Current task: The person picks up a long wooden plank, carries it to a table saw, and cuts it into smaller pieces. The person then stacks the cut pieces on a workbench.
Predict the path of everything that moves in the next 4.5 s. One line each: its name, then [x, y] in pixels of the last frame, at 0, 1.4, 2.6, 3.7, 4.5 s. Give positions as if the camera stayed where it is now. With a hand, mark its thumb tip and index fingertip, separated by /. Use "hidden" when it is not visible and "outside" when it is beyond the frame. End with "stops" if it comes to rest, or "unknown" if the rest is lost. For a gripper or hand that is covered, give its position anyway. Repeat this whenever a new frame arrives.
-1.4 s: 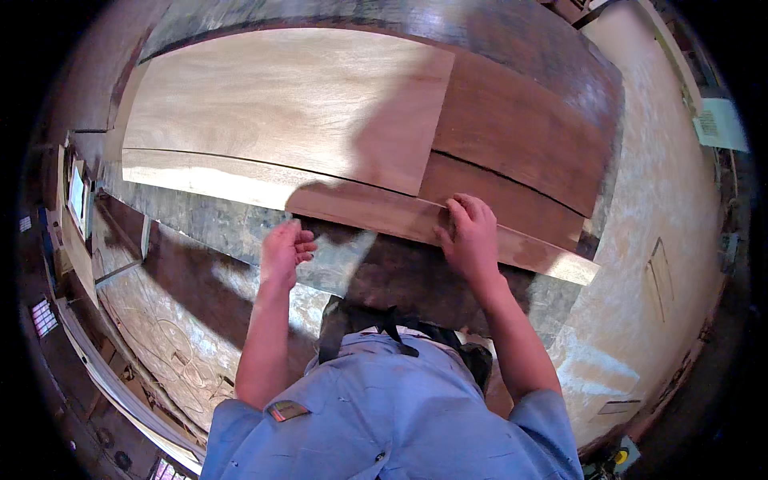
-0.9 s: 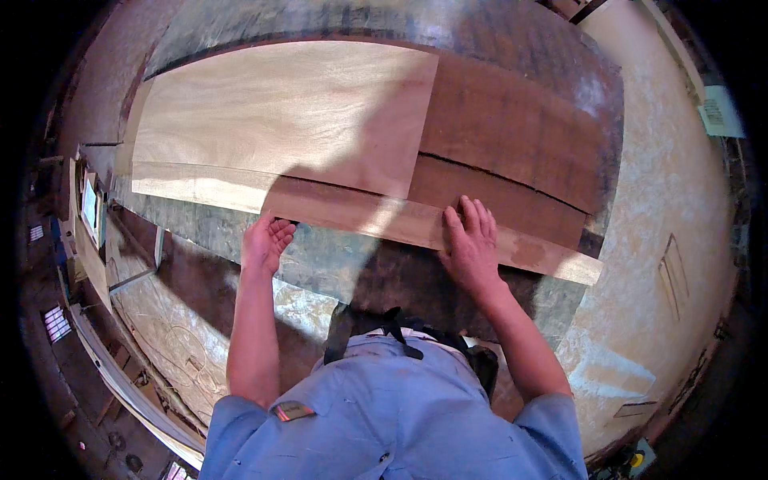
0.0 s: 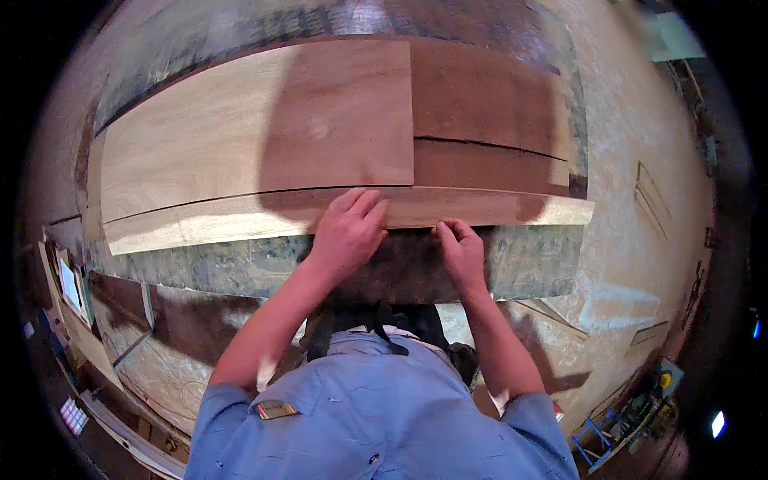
long light wooden plank: [360, 206] [373, 225] [427, 337] outside outside
left hand: [381, 232]/[385, 202] [395, 252]/[409, 207] [375, 347]/[421, 326] outside outside
right hand: [438, 226]/[438, 222] [448, 239]/[437, 229] [406, 404]/[396, 391] outside outside

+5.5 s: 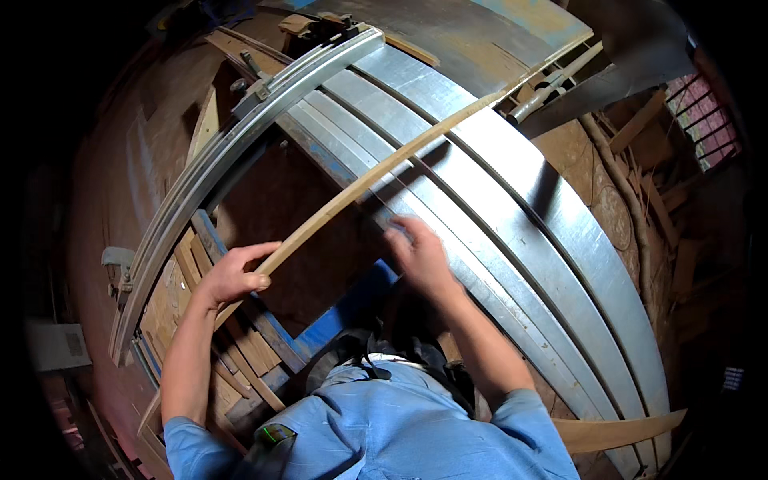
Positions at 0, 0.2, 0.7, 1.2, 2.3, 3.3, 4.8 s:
long light wooden plank: [306, 230] [315, 213] [333, 208] [325, 183] [289, 217] [287, 184] [261, 162]
left hand: [263, 283]/[279, 249] [240, 279]/[270, 274] [237, 274]/[273, 283] [249, 253]/[266, 219] [407, 155]/[395, 128] [253, 218]/[258, 214] [242, 182]/[245, 178]
right hand: [390, 234]/[396, 223] [444, 173]/[468, 142] [448, 140]/[465, 118] [446, 118]/[461, 96] [363, 296]/[369, 283] [372, 294]/[377, 292] [381, 287]/[380, 282]

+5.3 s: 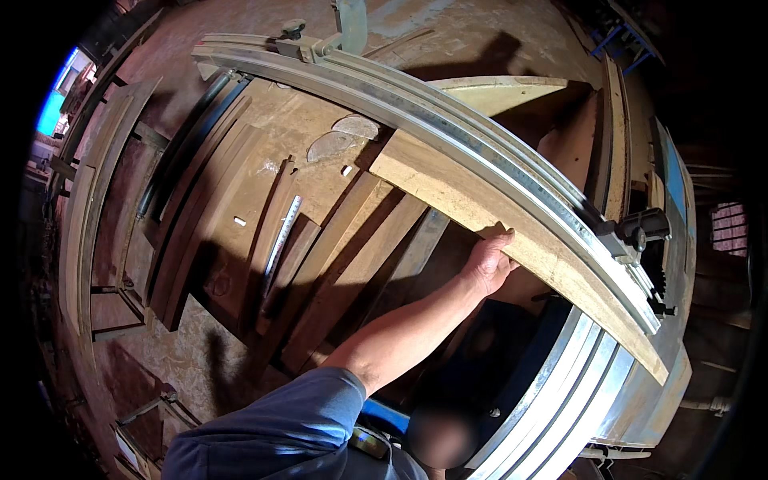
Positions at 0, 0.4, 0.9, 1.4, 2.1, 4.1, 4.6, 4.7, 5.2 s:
long light wooden plank: [538, 247] [537, 247] [538, 248] [539, 250] [573, 276] [489, 198] [590, 291] [591, 294] [596, 300]
aluminium sliding saw table with crosscut fence: [558, 404] [558, 404] [558, 404] [558, 404] [558, 404] [558, 404] [553, 445] [558, 450] [572, 467]
left hand: [512, 230]/[516, 221] [512, 230]/[516, 221] [511, 228]/[514, 220] [509, 228]/[512, 219] [520, 307]/[498, 297] [552, 271]/[590, 225] [543, 269]/[586, 237] stops
right hand: [428, 419]/[430, 415] [426, 420]/[428, 416] [425, 422]/[427, 417] [427, 421]/[430, 416] [414, 416]/[416, 418] [411, 384]/[418, 379] [396, 394]/[402, 386] [392, 416]/[395, 405] [433, 435]/[416, 425]

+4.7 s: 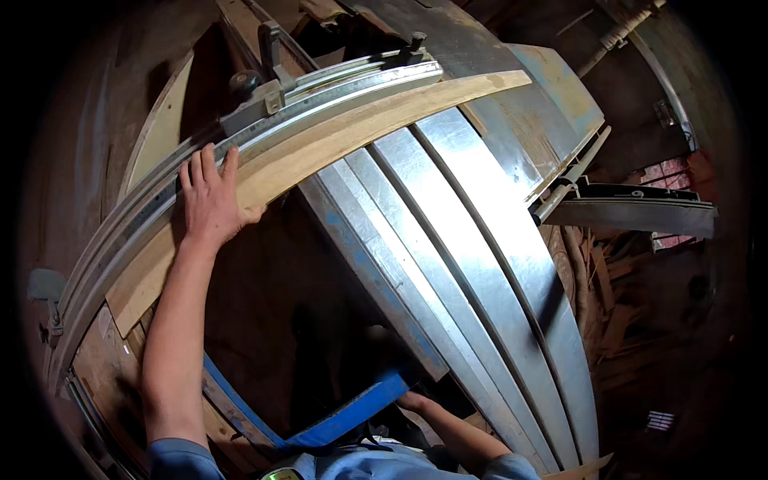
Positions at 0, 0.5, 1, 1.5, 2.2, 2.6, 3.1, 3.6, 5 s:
long light wooden plank: [300, 155] [315, 148] [312, 150] [272, 173] [229, 373] [235, 421] [248, 433] [238, 441] outside
aluminium sliding saw table with crosscut fence: [470, 282] [493, 284] [493, 283] [484, 282] [70, 299] stops
left hand: [249, 206]/[231, 144] [249, 207]/[228, 146] [251, 204]/[228, 147] [209, 231]/[213, 198] outside/[228, 474] outside outside outside outside
right hand: [376, 390]/[370, 379] [394, 379]/[380, 385] [398, 371]/[382, 371] [396, 369]/[383, 368] [414, 414]/[413, 393] [411, 398]/[407, 382] [422, 397]/[435, 371] [405, 386]/[402, 370] outside

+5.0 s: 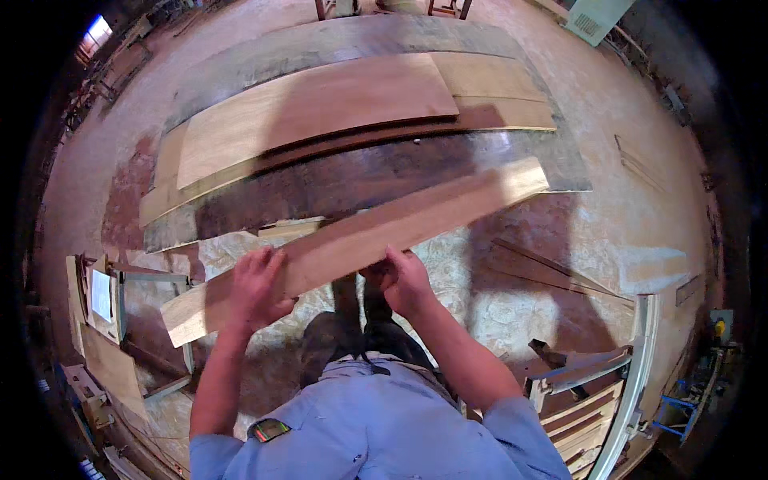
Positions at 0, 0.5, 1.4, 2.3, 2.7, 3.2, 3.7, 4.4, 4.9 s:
long light wooden plank: [354, 242] [331, 172] [305, 184] [335, 157] [320, 172] [309, 178] [302, 179] [331, 154] [349, 131]
left hand: [287, 301]/[281, 255] [256, 216]/[260, 180] [267, 196]/[270, 164] [245, 202]/[248, 165] [251, 206]/[248, 174] [251, 201]/[249, 169] [256, 190]/[252, 157] [291, 179]/[288, 142] [328, 174]/[335, 149]
right hand: [392, 243]/[382, 238] [422, 154]/[415, 157] [460, 154]/[447, 161] [462, 128]/[466, 130] [457, 128]/[459, 132] [459, 128]/[460, 130] [448, 127]/[457, 120] [423, 245]/[436, 242] [430, 266]/[439, 266]

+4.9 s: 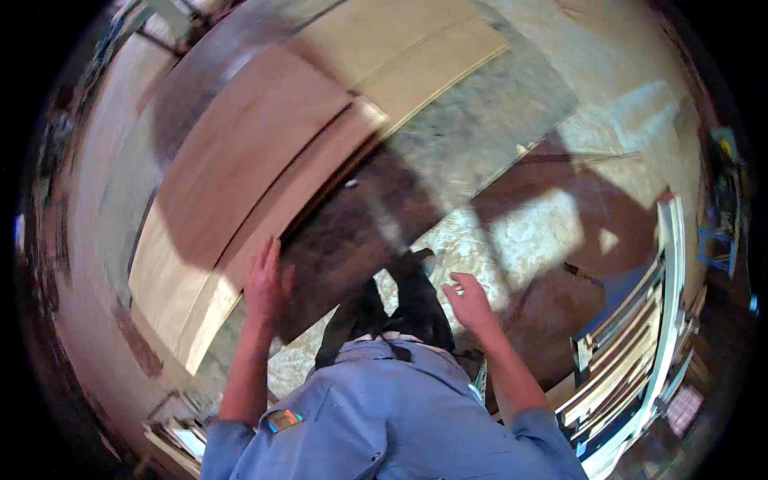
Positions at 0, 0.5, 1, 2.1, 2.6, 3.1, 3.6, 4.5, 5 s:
left hand: [290, 270]/[277, 242] [424, 253]/[433, 228] [518, 180]/[522, 164] [570, 125]/[566, 124] [579, 79]/[578, 79] [590, 117]/[586, 114] [623, 248]/[620, 252] [556, 417]/[553, 418] [537, 468]/[537, 465]
right hand: [444, 288]/[451, 276] [521, 281]/[527, 272] [560, 252]/[560, 249] [663, 198]/[660, 201] [673, 170]/[670, 178] [659, 221]/[654, 228] [576, 333]/[568, 338] [450, 438]/[444, 436] [461, 466]/[457, 464]

